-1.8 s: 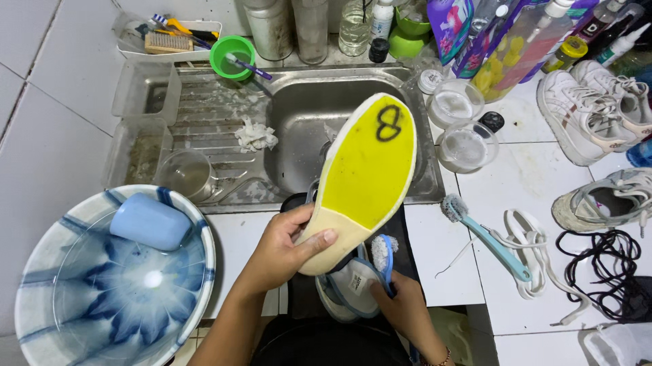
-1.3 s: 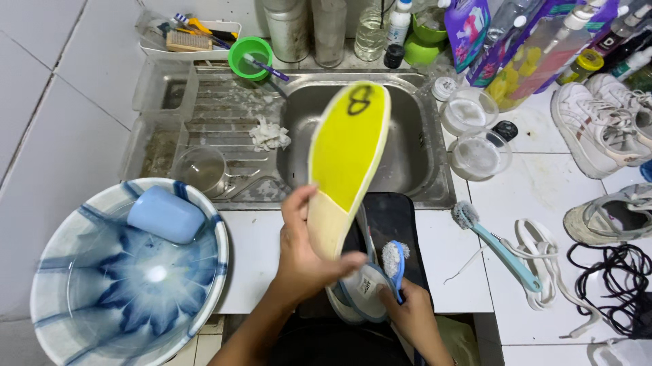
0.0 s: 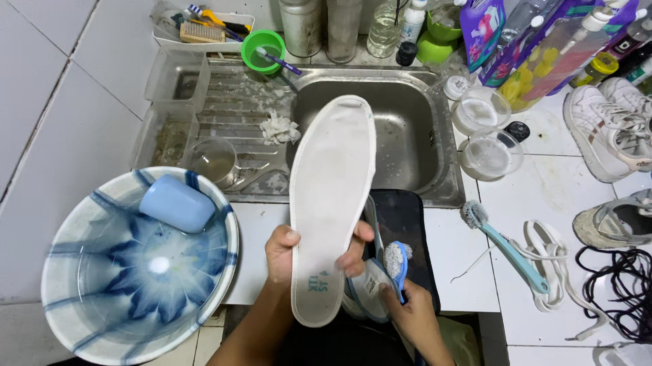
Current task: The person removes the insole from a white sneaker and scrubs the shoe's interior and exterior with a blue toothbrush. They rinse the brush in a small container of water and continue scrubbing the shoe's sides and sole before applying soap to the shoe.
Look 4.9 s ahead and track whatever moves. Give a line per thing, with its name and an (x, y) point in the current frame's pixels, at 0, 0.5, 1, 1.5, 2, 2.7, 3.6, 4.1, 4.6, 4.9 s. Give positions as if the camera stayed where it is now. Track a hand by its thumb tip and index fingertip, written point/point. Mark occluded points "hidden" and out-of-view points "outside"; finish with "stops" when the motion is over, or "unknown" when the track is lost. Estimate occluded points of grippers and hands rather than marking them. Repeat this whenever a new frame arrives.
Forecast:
white insole with yellow underside: (328, 208) (281, 209) (285, 228) (283, 240) stops
white unlaced sneaker with blue-grey trim: (367, 266) (354, 245) (369, 232) (435, 251) (375, 243) (373, 235) (377, 232) (374, 239) stops
blue scrubbing brush with white bristles: (405, 300) (407, 298) (443, 260) (511, 173) (382, 166) (522, 129) (428, 160) (407, 145) (402, 145) (388, 153)
left hand: (297, 237)/(370, 236) (278, 224)/(254, 190) (305, 238)/(306, 219) (404, 233)/(393, 231) (353, 219)/(334, 216) (351, 155)/(379, 153) (368, 170)/(370, 179) (358, 185)/(357, 199) (359, 185)/(360, 195) (358, 195)/(356, 199)
right hand: (383, 285)/(389, 301) (381, 283)/(379, 286) (406, 251)/(395, 238) (477, 175)/(471, 183) (358, 171)/(370, 169) (487, 115)/(495, 118) (398, 144)/(407, 171) (378, 138)/(388, 153) (371, 147)/(385, 158) (354, 162)/(373, 172)

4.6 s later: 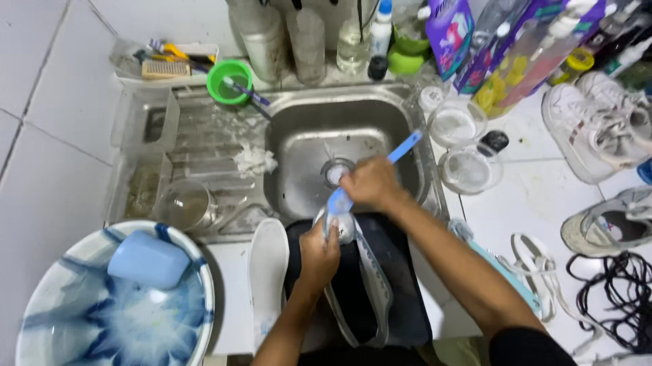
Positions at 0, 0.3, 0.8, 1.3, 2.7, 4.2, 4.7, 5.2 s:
blue scrubbing brush with white bristles: (375, 172) (360, 183) (349, 185) (401, 152) (398, 172) (327, 190) (335, 187) (377, 214)
left hand: (333, 220)/(336, 229) (335, 229)/(333, 233) (332, 226)/(327, 232) (330, 214)/(325, 222) (332, 211)/(334, 221) (331, 214)/(332, 217) (330, 211)/(326, 213) (315, 189)/(329, 194)
right hand: (343, 177)/(360, 185) (326, 197)/(348, 203) (320, 202)/(337, 205) (366, 154)/(382, 167) (366, 168)/(378, 185) (297, 228)/(325, 225) (310, 221)/(332, 221) (335, 197)/(344, 202)

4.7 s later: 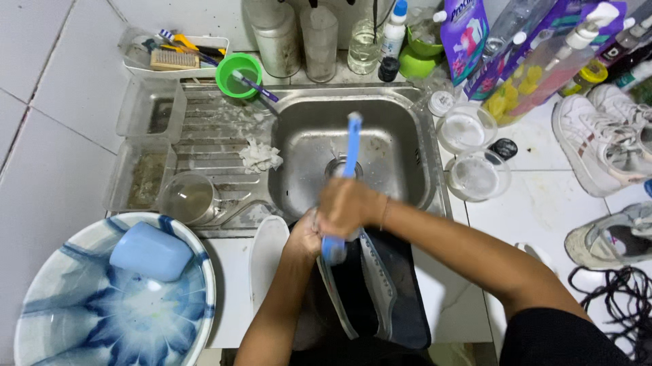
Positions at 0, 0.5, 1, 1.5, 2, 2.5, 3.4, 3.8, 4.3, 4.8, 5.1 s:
white unlaced sneaker with blue-grey trim: (357, 277) (352, 268) (340, 269) (339, 267) (341, 267) (348, 271) (349, 276) (349, 278) (355, 270) (361, 278) (363, 275)
blue scrubbing brush with white bristles: (344, 188) (385, 218) (366, 267) (373, 286) (367, 280) (364, 270) (358, 253) (348, 240) (353, 275) (366, 242) (396, 188)
left hand: (336, 212)/(332, 214) (323, 189)/(337, 195) (313, 208)/(353, 206) (308, 203)/(350, 204) (320, 197)/(338, 198) (320, 196)/(332, 208) (326, 190)/(331, 203) (330, 188)/(321, 204) (314, 190)/(339, 199) (317, 187)/(333, 195) (350, 205)/(343, 207)
right hand: (318, 221)/(339, 223) (345, 199)/(353, 204) (346, 252)/(332, 221) (334, 267)/(325, 244) (357, 274)/(351, 235) (350, 252)/(348, 223) (347, 240)/(347, 210) (349, 225)/(335, 193) (338, 260)/(332, 233) (342, 219)/(349, 219) (366, 181)/(366, 172)

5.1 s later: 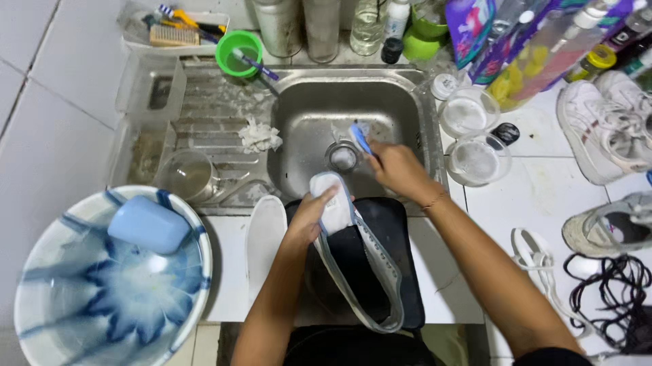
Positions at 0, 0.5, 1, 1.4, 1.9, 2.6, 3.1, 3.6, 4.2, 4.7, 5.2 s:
white unlaced sneaker with blue-grey trim: (359, 254) (356, 248) (359, 248) (360, 247) (359, 247) (363, 247) (359, 236) (365, 233) (364, 243) (370, 239) (362, 242)
blue scrubbing brush with white bristles: (395, 168) (401, 189) (390, 191) (399, 196) (369, 140) (430, 257) (372, 278) (374, 267) (393, 264) (372, 281) (399, 243)
left hand: (348, 183)/(341, 187) (340, 174)/(329, 178) (333, 176)/(323, 181) (318, 182)/(321, 183) (311, 179)/(336, 180) (338, 203)/(331, 207) (325, 196)/(328, 210) (323, 197)/(326, 209) (326, 201)/(331, 209) (343, 199)/(338, 212) (326, 203)/(325, 199)
right hand: (365, 160)/(365, 151) (370, 204)/(360, 200) (363, 205)/(353, 205) (369, 212)/(374, 220) (326, 177)/(351, 176) (384, 230)/(372, 226) (342, 235)/(337, 243) (352, 219)/(345, 220) (362, 228)/(363, 243) (353, 236)/(352, 242) (364, 208)/(357, 213)

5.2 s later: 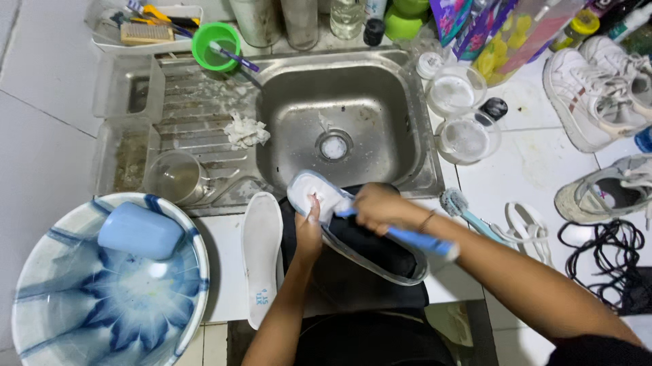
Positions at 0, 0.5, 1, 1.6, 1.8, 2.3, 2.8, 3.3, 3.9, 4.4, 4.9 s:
white unlaced sneaker with blue-grey trim: (357, 232) (354, 219) (353, 234) (356, 231) (356, 232) (356, 236) (359, 232) (359, 235) (355, 240) (361, 241) (371, 244)
blue scrubbing brush with white bristles: (392, 230) (376, 250) (354, 216) (379, 239) (343, 210) (343, 211) (342, 213) (329, 207) (346, 212) (347, 225) (473, 231)
left hand: (317, 196)/(315, 192) (292, 181)/(296, 161) (284, 177)/(308, 164) (281, 187)/(291, 167) (287, 183)/(306, 171) (283, 188)/(308, 173) (284, 185)/(308, 169) (284, 186)/(309, 172) (306, 186)/(315, 175) (321, 194)/(315, 179) (338, 209)/(331, 192)
right hand: (355, 198)/(348, 204) (365, 251)/(334, 218) (325, 209)/(307, 183) (365, 227)/(337, 205) (324, 200)/(308, 174) (330, 201)/(312, 174) (322, 210)/(312, 181) (306, 204)/(294, 181) (321, 203)/(315, 187) (332, 205)/(342, 215) (447, 212)/(449, 184)

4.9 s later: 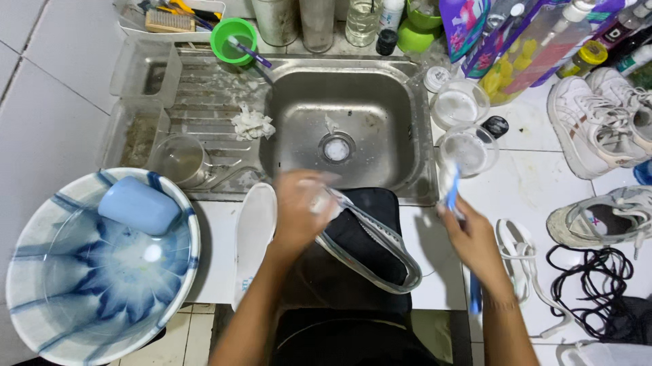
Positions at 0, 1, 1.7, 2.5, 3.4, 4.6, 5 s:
white unlaced sneaker with blue-grey trim: (362, 238) (366, 186) (367, 202) (355, 231) (351, 233) (351, 241) (348, 243)
blue scrubbing brush with white bristles: (461, 234) (477, 245) (412, 194) (504, 118) (450, 152) (360, 197) (357, 199)
left hand: (333, 202)/(328, 184) (337, 160)/(338, 186) (334, 207)/(327, 224) (325, 233)/(320, 232) (322, 222)/(326, 207) (325, 213)/(327, 198) (321, 216)/(326, 203)
right hand: (438, 214)/(442, 187) (467, 220)/(470, 201) (387, 184)/(385, 157) (477, 105)/(483, 110) (411, 153)/(420, 152) (334, 196)/(344, 202) (335, 195)/(348, 203)

